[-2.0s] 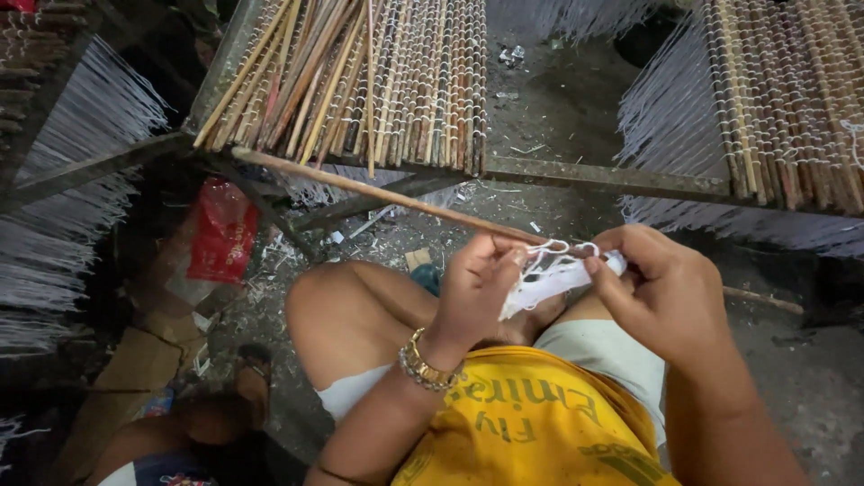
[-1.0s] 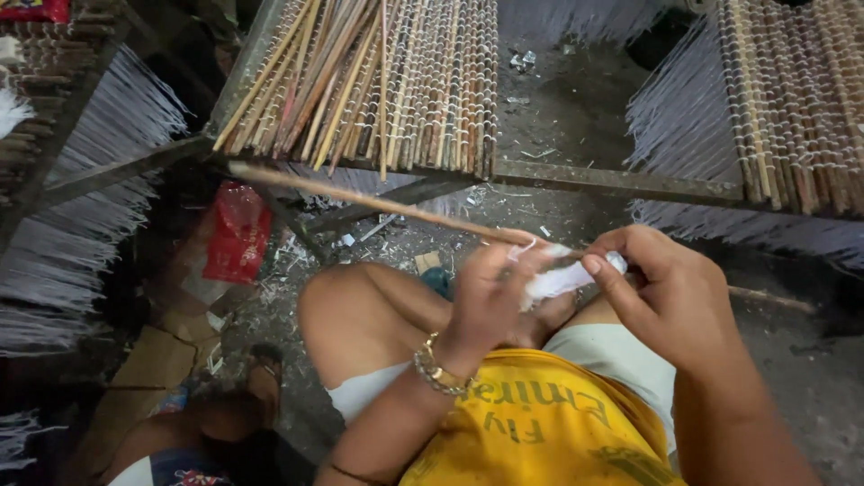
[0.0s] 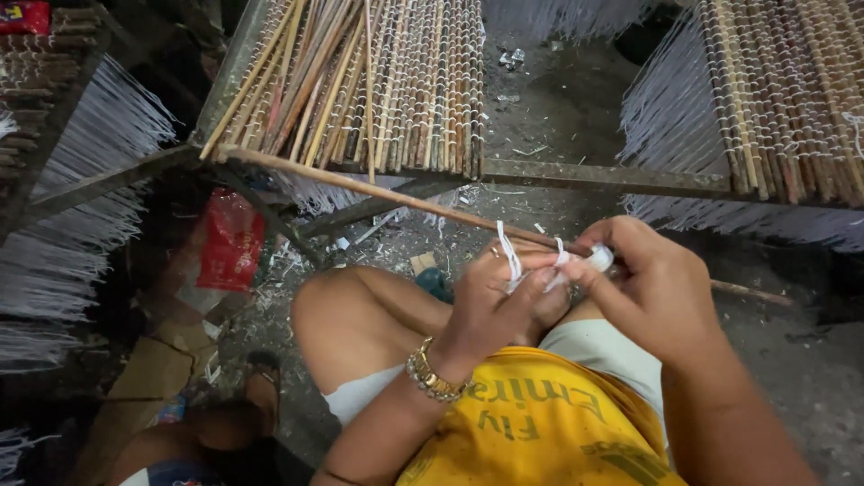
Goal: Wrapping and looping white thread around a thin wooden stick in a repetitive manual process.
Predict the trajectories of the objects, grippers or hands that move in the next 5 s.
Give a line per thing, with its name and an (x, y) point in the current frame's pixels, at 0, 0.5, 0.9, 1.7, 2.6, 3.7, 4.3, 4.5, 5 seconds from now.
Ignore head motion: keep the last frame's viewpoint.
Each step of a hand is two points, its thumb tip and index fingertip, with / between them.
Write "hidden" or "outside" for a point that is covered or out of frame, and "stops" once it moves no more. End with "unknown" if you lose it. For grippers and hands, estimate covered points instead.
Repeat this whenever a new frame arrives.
thin wooden stick: (510, 231) (496, 228) (538, 229) (499, 221) (542, 206) (535, 228) (557, 227) (562, 219) (597, 185)
bundle of white thread: (574, 267) (576, 271) (557, 271) (555, 276) (586, 264) (576, 292) (605, 283) (604, 278) (645, 260)
left hand: (547, 271)/(562, 259) (556, 273)/(567, 266) (509, 253)/(515, 251) (492, 232)/(502, 262) (384, 203)/(400, 229) (421, 211)/(436, 239) (413, 214)/(433, 233) (397, 208)/(415, 221) (387, 211)/(397, 238)
right hand: (574, 261)/(585, 250) (583, 255)/(591, 256) (591, 249)/(600, 244) (580, 256)/(554, 227) (633, 230)/(631, 211) (634, 261)/(622, 248) (654, 260)/(647, 247) (661, 252)/(659, 237) (706, 216)/(701, 211)

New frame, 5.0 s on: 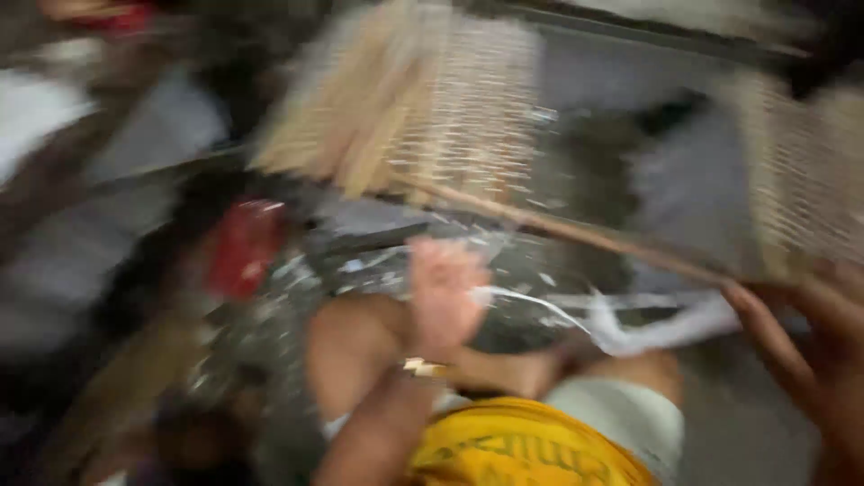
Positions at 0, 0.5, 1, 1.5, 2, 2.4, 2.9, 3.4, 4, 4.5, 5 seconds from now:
thin wooden stick: (635, 250) (654, 267) (566, 291) (547, 286) (556, 301) (572, 321) (590, 337) (592, 338) (599, 341) (616, 353) (603, 350)
bundle of white thread: (675, 328) (684, 329) (635, 370) (646, 353) (675, 366) (667, 365) (673, 369) (674, 365) (679, 366) (680, 373) (684, 374)
left hand: (424, 242)/(431, 270) (504, 304)/(504, 309) (531, 297)/(536, 286) (573, 333)/(577, 331) (599, 344)/(605, 334) (596, 355)/(603, 336) (590, 348)/(596, 335) (584, 345)/(588, 329) (583, 355)/(587, 330) (595, 354)/(597, 339) (561, 339)/(566, 329)
right hand: (740, 295)/(735, 290) (698, 283)/(691, 278) (651, 333)/(630, 315) (660, 341)/(649, 320) (680, 353)/(664, 335) (660, 357)/(657, 340) (661, 365)/(659, 342) (669, 367)/(658, 341) (673, 368)/(664, 345) (680, 383)/(662, 349) (690, 387)/(668, 348)

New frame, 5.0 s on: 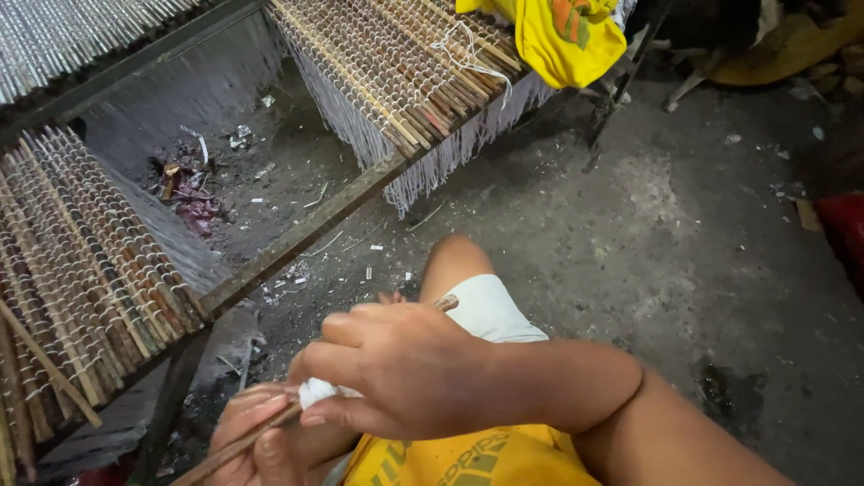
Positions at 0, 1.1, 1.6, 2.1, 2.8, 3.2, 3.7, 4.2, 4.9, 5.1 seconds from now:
thin wooden stick: (277, 421) hidden hidden hidden outside outside outside outside outside outside
bundle of white thread: (317, 393) hidden hidden hidden outside (181, 468) (225, 450) (225, 454) (245, 439) (248, 447)
right hand: (311, 416)/(302, 375) outside/(657, 0) (644, 27)/outside (521, 250)/(516, 239) outside (164, 452)/(163, 423) (217, 423)/(222, 396) (227, 445)/(217, 398) (256, 418)/(254, 401) (245, 423)/(250, 406)

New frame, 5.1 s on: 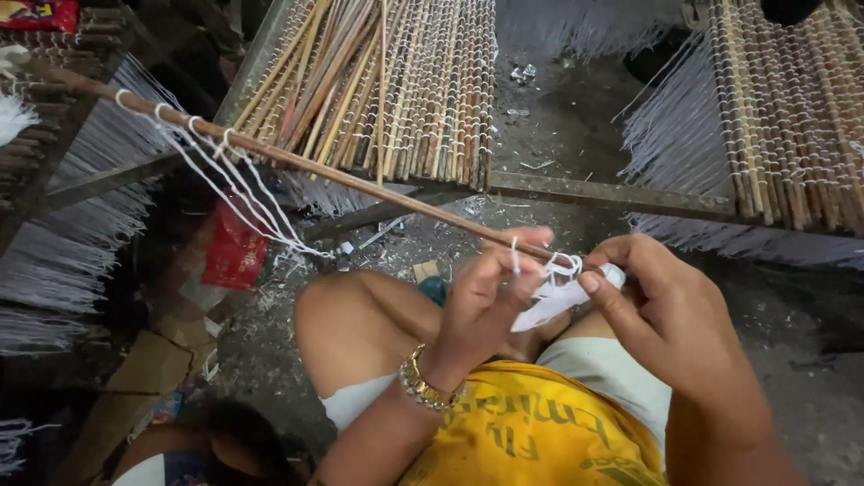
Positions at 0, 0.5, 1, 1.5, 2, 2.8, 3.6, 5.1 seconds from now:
thin wooden stick: (344, 180) (366, 178) (348, 166) (357, 181) (369, 204) (369, 192) (383, 188) (464, 197)
bundle of white thread: (564, 296) (548, 298) (577, 286) (569, 290) (561, 294) (543, 302) (563, 295) (576, 272)
left hand: (533, 277)/(542, 270) (515, 269)/(511, 267) (549, 285)/(554, 275) (532, 277)/(548, 283) (534, 262)/(552, 256) (503, 264)/(494, 274) (498, 262)/(493, 251) (326, 201)/(345, 215)
right hand: (590, 279)/(592, 272) (590, 282)/(592, 268) (584, 283)/(596, 266) (579, 274)/(597, 268) (587, 265)/(590, 267) (594, 269)/(599, 259) (609, 266)/(617, 250) (639, 255)/(642, 249)

